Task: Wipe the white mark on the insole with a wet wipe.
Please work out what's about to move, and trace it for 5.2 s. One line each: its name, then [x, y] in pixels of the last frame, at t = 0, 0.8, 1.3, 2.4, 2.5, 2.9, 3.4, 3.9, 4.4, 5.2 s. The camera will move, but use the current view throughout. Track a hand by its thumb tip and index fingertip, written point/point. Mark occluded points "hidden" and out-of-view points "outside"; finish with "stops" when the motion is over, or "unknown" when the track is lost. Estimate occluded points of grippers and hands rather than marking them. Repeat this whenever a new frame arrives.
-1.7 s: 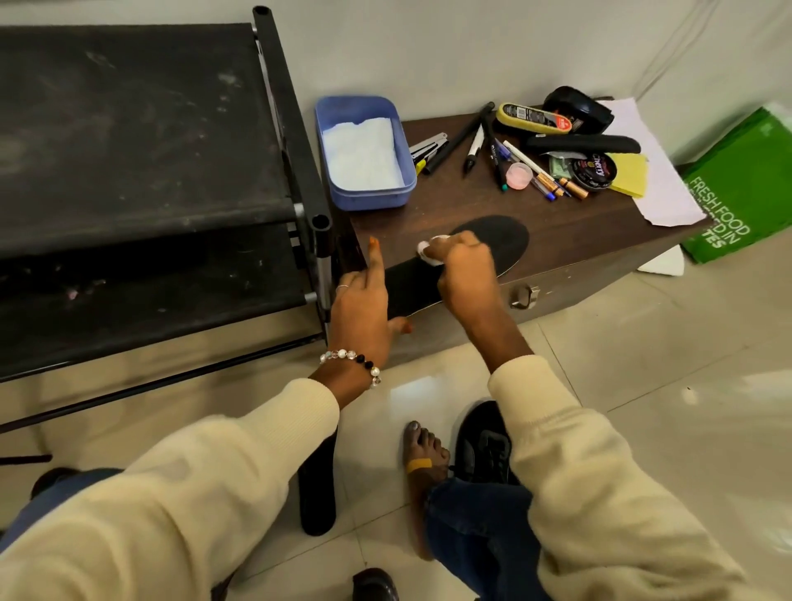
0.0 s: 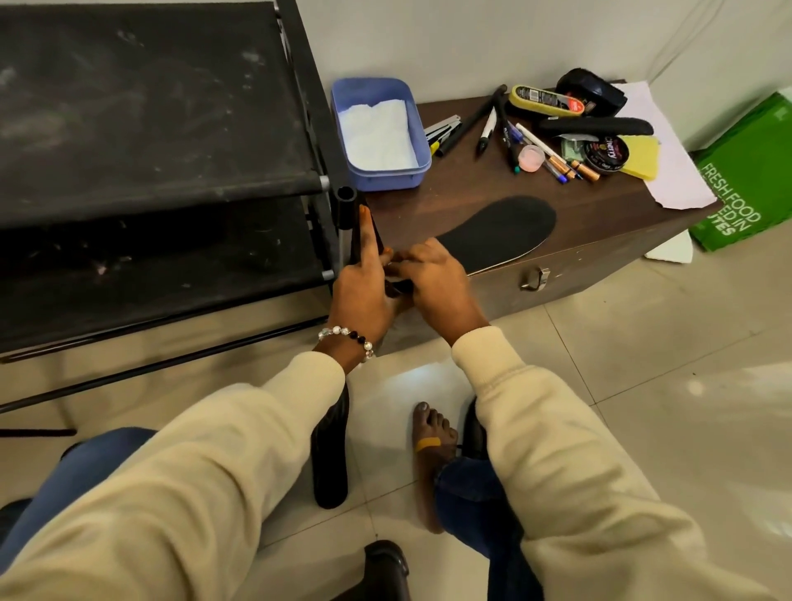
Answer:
plain black insole: [475, 243] [482, 247] [489, 234] [393, 394] [373, 419] [373, 441] [380, 421] stops
black insole with white scribbles: [329, 446] [329, 446] [329, 446] [329, 446] [329, 446] [329, 446] [329, 446] [329, 424] [334, 436] [459, 327]
crumpled white wet wipe: hidden [403, 242] [427, 263] hidden hidden [391, 469] [404, 446] hidden hidden [494, 368]
left hand: [410, 288]/[361, 208] [425, 278]/[356, 208] [428, 282]/[379, 206] [358, 448]/[357, 450] [343, 455]/[350, 449] [347, 473]/[349, 452] [360, 474]/[358, 451] [311, 454]/[308, 440] [315, 446]/[326, 436] [387, 322]/[395, 313]
right hand: [408, 281]/[396, 276] [400, 247]/[403, 249] [438, 266]/[419, 255] [408, 436]/[413, 434] [392, 438]/[400, 446] [388, 451]/[384, 453] [395, 436]/[400, 439] [338, 449]/[343, 441] [342, 436]/[352, 442] [463, 328]/[480, 350]

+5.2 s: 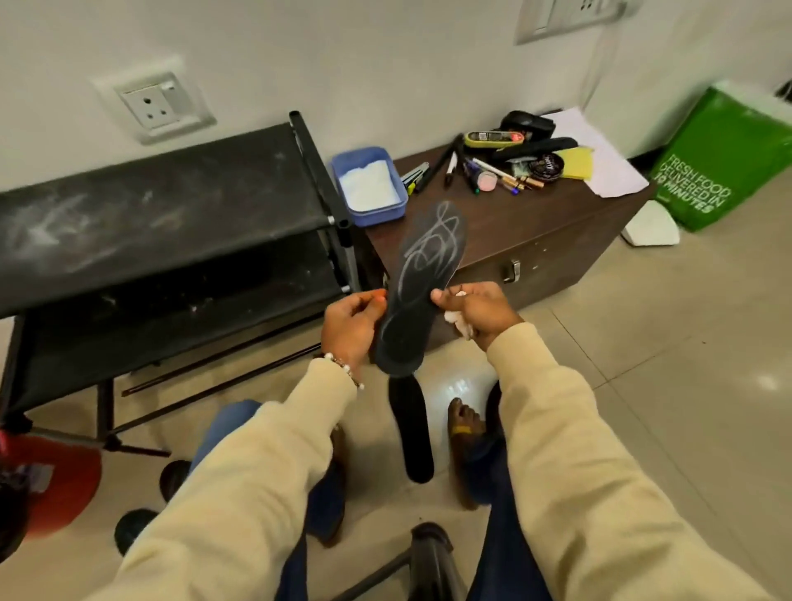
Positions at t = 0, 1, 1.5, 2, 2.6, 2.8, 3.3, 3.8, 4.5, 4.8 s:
black insole with white scribbles: [418, 288] [440, 241] stops
crumpled white wet wipe: [457, 320] [449, 238] [424, 273] [431, 269] [415, 284] [429, 267] [409, 278] [405, 288] [416, 261] [407, 267]
left hand: [380, 299]/[386, 294] [419, 285]/[392, 253] [420, 281]/[398, 256] [419, 283]/[399, 259] [419, 286]/[396, 259] [420, 282]/[396, 257] [410, 281]/[396, 258] [400, 280]/[393, 258] [422, 283]/[393, 258] [417, 278]/[392, 259]
right hand: [433, 297]/[444, 307] [435, 233]/[443, 222] [435, 275]/[418, 268] [438, 269]/[426, 261] [414, 279]/[407, 287] [438, 262]/[428, 262] [409, 288]/[401, 276] [407, 295]/[395, 284] [420, 259]/[415, 254] [401, 266]/[404, 268]

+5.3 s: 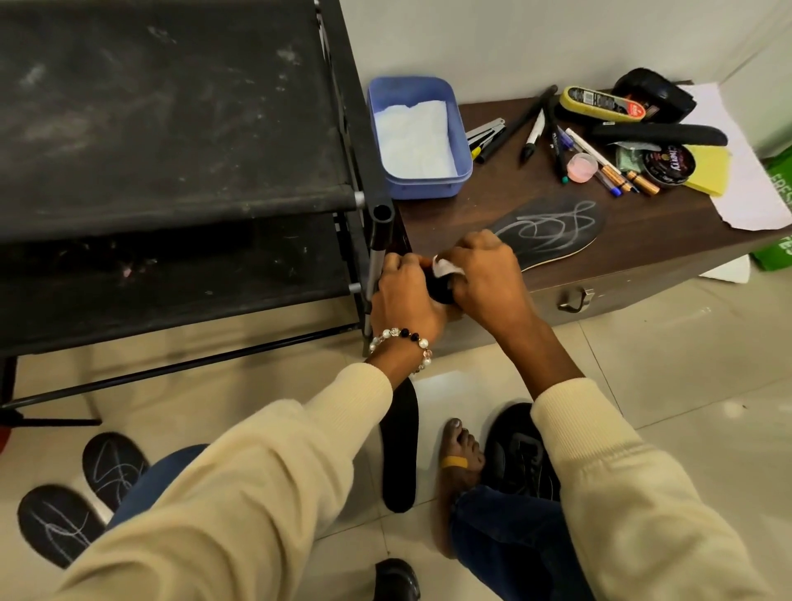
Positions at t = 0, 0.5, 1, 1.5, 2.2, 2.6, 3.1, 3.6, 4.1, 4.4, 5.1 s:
crumpled white wet wipe: [445, 266] [445, 268] [455, 260] [456, 261] [463, 269] [471, 289] [496, 279] [475, 267] [489, 266] [457, 279] [468, 234]
left hand: [456, 296]/[427, 260] [455, 294]/[429, 259] [465, 303]/[430, 261] [465, 302]/[430, 262] [465, 303]/[431, 264] [468, 302]/[431, 263] [468, 301]/[442, 256] [467, 303]/[441, 254] [468, 301]/[441, 252] [467, 299]/[440, 253] [467, 303]/[440, 260]
right hand: [450, 272]/[449, 266] [450, 279]/[446, 265] [468, 288]/[458, 267] [471, 283]/[461, 264] [479, 275]/[463, 258] [479, 284]/[460, 278] [478, 291]/[488, 267] [495, 277]/[476, 256] [507, 279]/[494, 264] [479, 315]/[465, 299] [486, 246]/[477, 234]

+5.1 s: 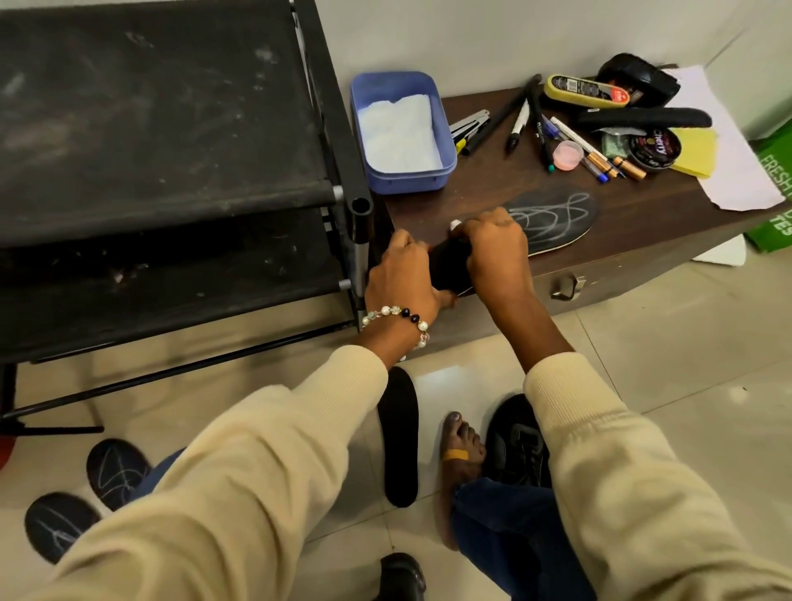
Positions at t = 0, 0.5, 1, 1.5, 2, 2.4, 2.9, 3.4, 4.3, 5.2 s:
crumpled white wet wipe: [455, 226] [457, 224] [480, 247] [499, 250] [505, 243] [456, 240] [467, 235] [467, 232] [458, 234] [461, 240]
left hand: [456, 294]/[428, 253] [455, 295]/[428, 251] [457, 294]/[427, 247] [457, 292]/[426, 246] [462, 292]/[427, 253] [473, 279]/[442, 254] stops
right hand: [473, 237]/[465, 225] [478, 229]/[460, 216] [498, 262]/[481, 239] [514, 263]/[502, 245] [518, 246]/[505, 230] [470, 256]/[456, 236] [483, 256]/[474, 226] [475, 254]/[467, 223] [462, 229]/[462, 227] [476, 240]/[464, 235]

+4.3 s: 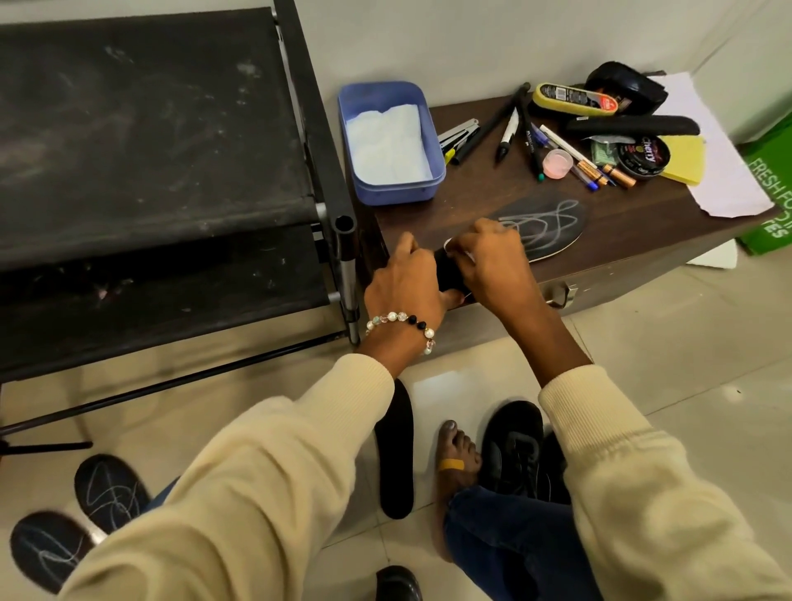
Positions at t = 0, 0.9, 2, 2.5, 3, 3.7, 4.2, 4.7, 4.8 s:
crumpled white wet wipe: [448, 245] [451, 251] [498, 264] [499, 250] [482, 232] hidden hidden [551, 240] [561, 246]
left hand: [460, 291]/[428, 267] [461, 290]/[432, 265] [461, 291]/[431, 265] [464, 290]/[443, 248] [461, 291]/[440, 251] [464, 289]/[440, 264] [463, 289]/[440, 260] [475, 291]/[441, 260] [475, 292]/[443, 254]
right hand: [452, 240]/[452, 237] [467, 251]/[455, 245] [512, 268]/[500, 253] [507, 260]/[494, 239] [500, 247]/[483, 228] [490, 233]/[476, 224] [487, 216]/[479, 211] [557, 236]/[556, 226] [562, 230]/[564, 228]

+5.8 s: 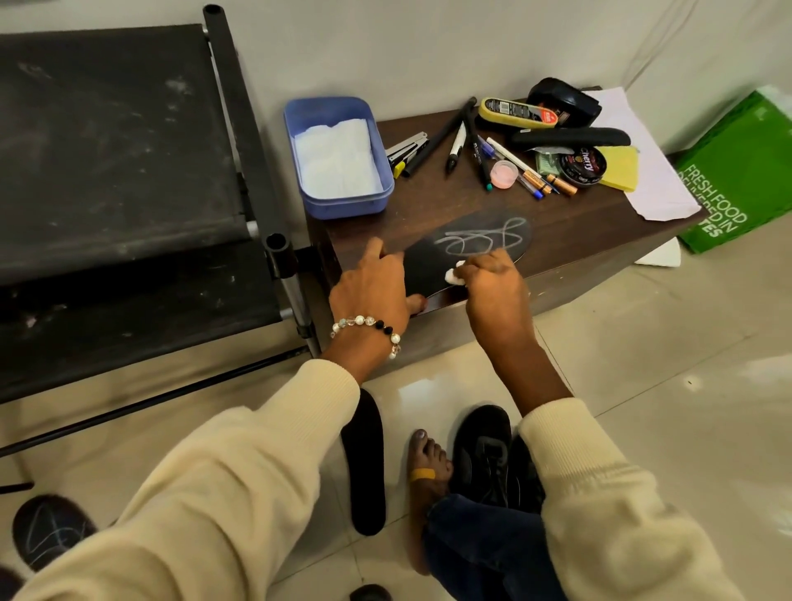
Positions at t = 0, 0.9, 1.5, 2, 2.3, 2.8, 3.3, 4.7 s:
crumpled white wet wipe: [455, 274] [465, 274] [443, 271] [434, 267] [425, 263] [424, 280] [426, 244] [435, 243]
right hand: [464, 280]/[458, 259] [473, 280]/[470, 254] [450, 267]/[445, 246] [437, 262]/[435, 248] [428, 253]/[424, 246] [426, 273]/[422, 259] [426, 240]/[425, 237] [444, 237]/[440, 227]

